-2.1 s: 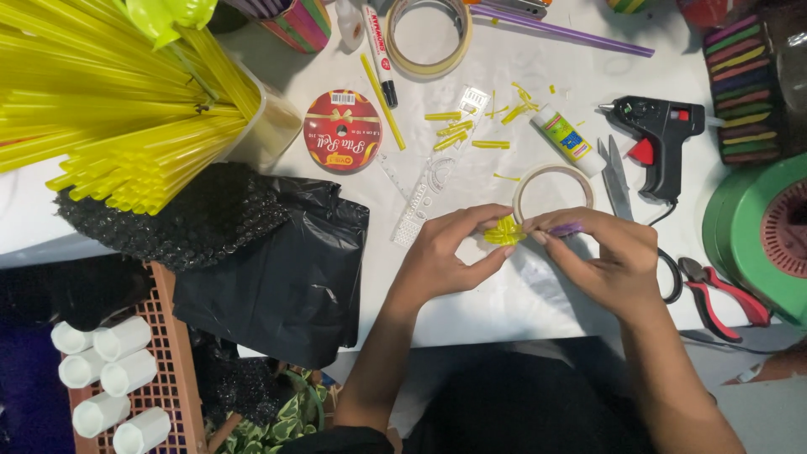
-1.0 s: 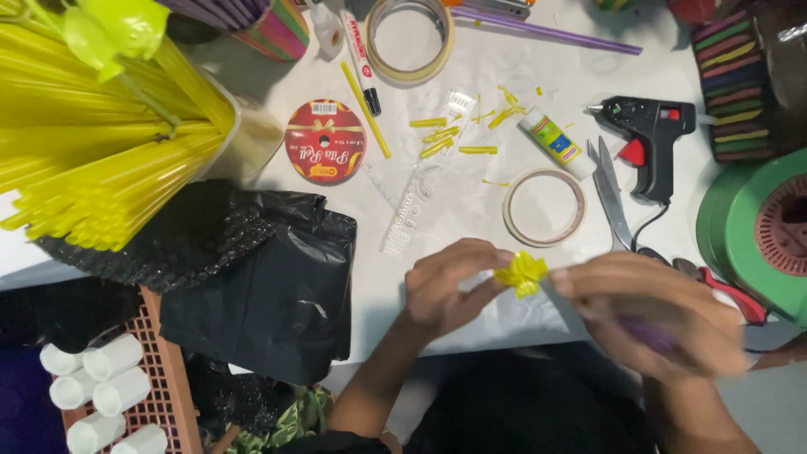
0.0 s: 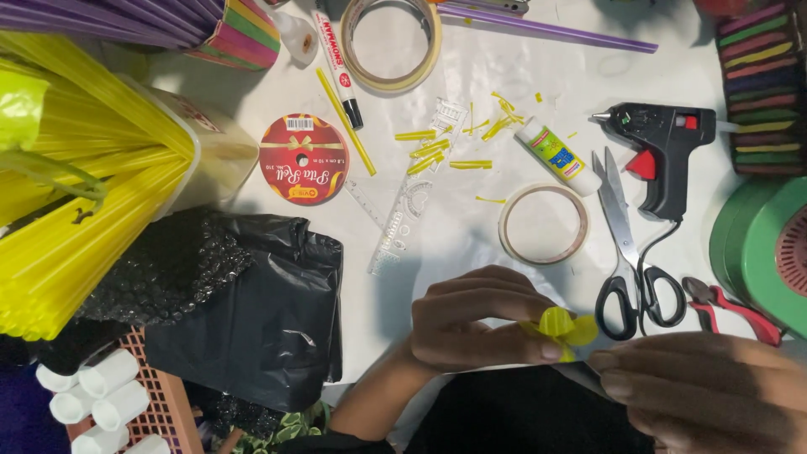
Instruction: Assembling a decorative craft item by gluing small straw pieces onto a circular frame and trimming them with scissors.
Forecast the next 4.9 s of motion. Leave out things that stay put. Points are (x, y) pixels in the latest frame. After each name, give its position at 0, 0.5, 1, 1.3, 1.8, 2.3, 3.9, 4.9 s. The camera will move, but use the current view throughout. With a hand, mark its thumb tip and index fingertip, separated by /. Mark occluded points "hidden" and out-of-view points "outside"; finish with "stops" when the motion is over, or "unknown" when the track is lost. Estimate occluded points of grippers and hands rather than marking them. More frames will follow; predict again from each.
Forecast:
yellow straw flower petals: (565, 330) (556, 329) (554, 325) (558, 323) (556, 318) (550, 328) (542, 272) (543, 264)
purple straw bud on a wire stem: (590, 368) (579, 354) (579, 350) (579, 349) (576, 349) (578, 351) (711, 434) (679, 442)
left hand: (560, 344)/(551, 343) (552, 341)/(544, 343) (551, 334)/(548, 341) (554, 332)/(548, 336) (552, 326)/(559, 329) (522, 340)/(544, 332) (537, 286)/(531, 261) (530, 284)/(550, 272)
right hand: (655, 438)/(614, 376) (650, 430)/(613, 373) (656, 410)/(614, 360) (649, 413)/(609, 361) (640, 418)/(612, 374) (644, 422)/(611, 372) (627, 403)/(628, 382) (605, 386)/(654, 400)

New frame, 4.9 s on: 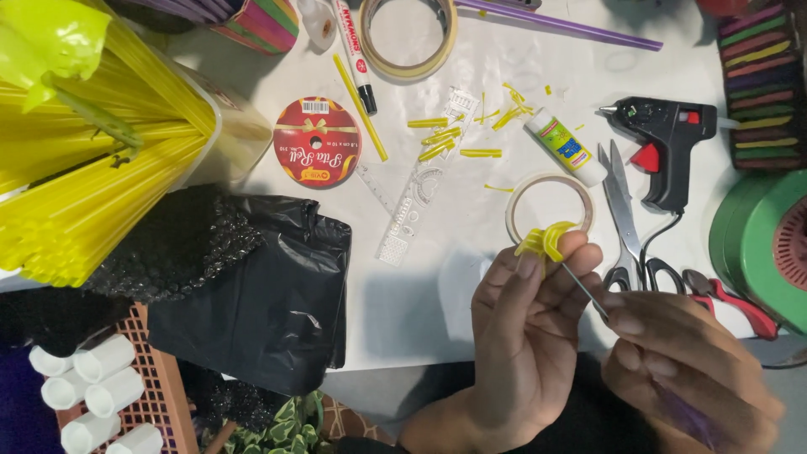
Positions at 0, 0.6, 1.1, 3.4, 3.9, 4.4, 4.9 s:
yellow straw flower petals: (547, 240) (534, 234) (538, 235) (597, 406) (600, 402) (596, 380) (592, 367)
purple straw bud on a wire stem: (676, 407) (655, 391) (662, 393) hidden hidden hidden hidden
left hand: (534, 259)/(554, 248) (514, 248)/(540, 244) (520, 253)/(539, 251) (567, 430)/(579, 408) (573, 429)/(586, 409) (571, 410)/(583, 387) (575, 392)/(583, 369)
right hand: (605, 358)/(652, 368) (587, 347)/(629, 348) (594, 339)/(643, 354) unknown

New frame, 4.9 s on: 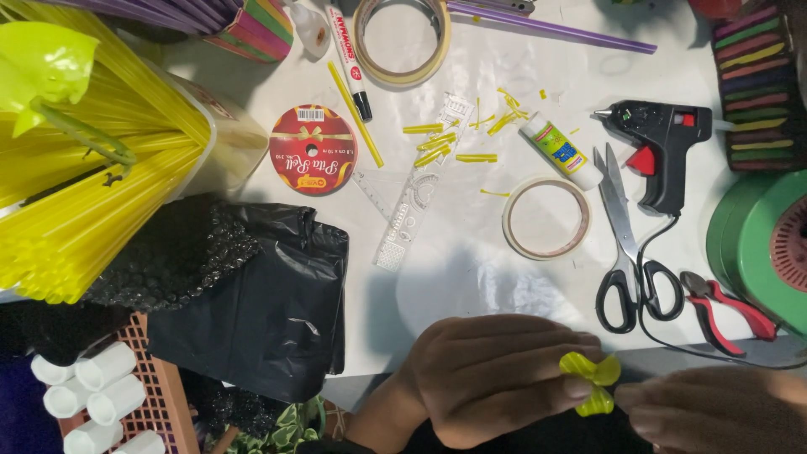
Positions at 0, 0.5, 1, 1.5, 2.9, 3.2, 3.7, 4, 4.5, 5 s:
yellow straw flower petals: (590, 380) (580, 344) (535, 271) (531, 264) (525, 260) (522, 259) (520, 249) (517, 249) (516, 240) (512, 242)
purple straw bud on a wire stem: hidden (711, 426) (572, 257) (557, 238) (536, 251) (533, 250) (532, 232) (533, 235) (518, 221) (513, 224)
left hand: (573, 404)/(581, 381) (545, 364)/(576, 345) (520, 285)/(518, 268) (519, 275)/(518, 259) (519, 273)/(517, 256) (517, 270)/(515, 251) (513, 264)/(497, 229) (513, 265)/(499, 230) (511, 249)/(513, 239) (496, 234)/(503, 221)
right hand: (667, 452)/(643, 424) (645, 396)/(622, 380) (572, 274)/(586, 205) (558, 257)/(569, 207) (538, 253)/(541, 244) (536, 252)/(536, 248) (538, 249)/(539, 176) (542, 265)/(540, 238) (535, 244)/(528, 233) (525, 243)/(520, 234)

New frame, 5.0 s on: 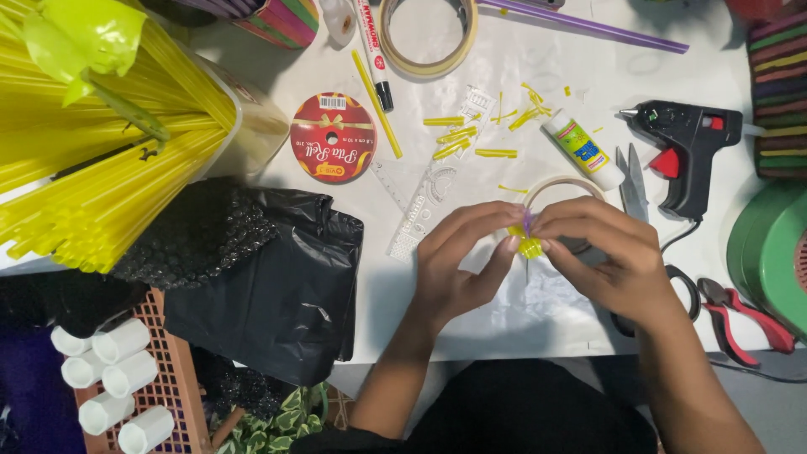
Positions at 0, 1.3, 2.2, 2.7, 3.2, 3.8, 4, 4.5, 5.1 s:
yellow straw flower petals: (527, 242) (527, 262) (520, 276) (535, 275) (527, 272) (527, 263) (529, 245) (531, 232) (534, 241)
purple straw bud on a wire stem: (528, 223) (529, 237) (524, 252) (526, 251) (529, 249) (534, 247) (547, 233) (559, 221) (564, 245)
left hand: (511, 233)/(518, 220) (519, 249)/(523, 244) (511, 260)/(518, 258) (517, 263)/(525, 259) (515, 256)/(521, 255) (525, 252)/(517, 242) (502, 247)/(499, 230) (517, 239)/(522, 239) (508, 239)/(524, 236)
right hand: (540, 244)/(535, 234) (537, 263)/(539, 253) (538, 274)/(534, 267) (544, 276)/(533, 254) (544, 265)/(540, 254) (543, 261)/(536, 251) (549, 242)/(547, 235) (559, 239)/(560, 211) (578, 249)/(583, 236)

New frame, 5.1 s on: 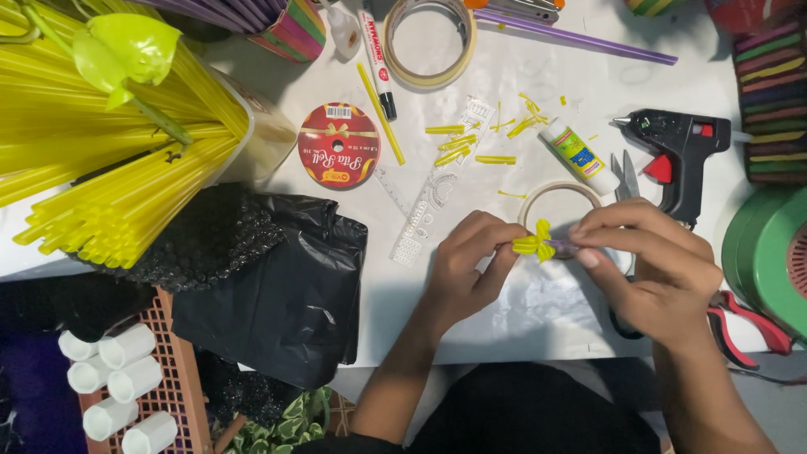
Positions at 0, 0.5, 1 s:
left hand: (510, 241)/(525, 238) (515, 248)/(521, 245) (518, 258)/(526, 249)
right hand: (577, 249)/(581, 237) (560, 257)/(567, 241) (559, 265)/(562, 253)

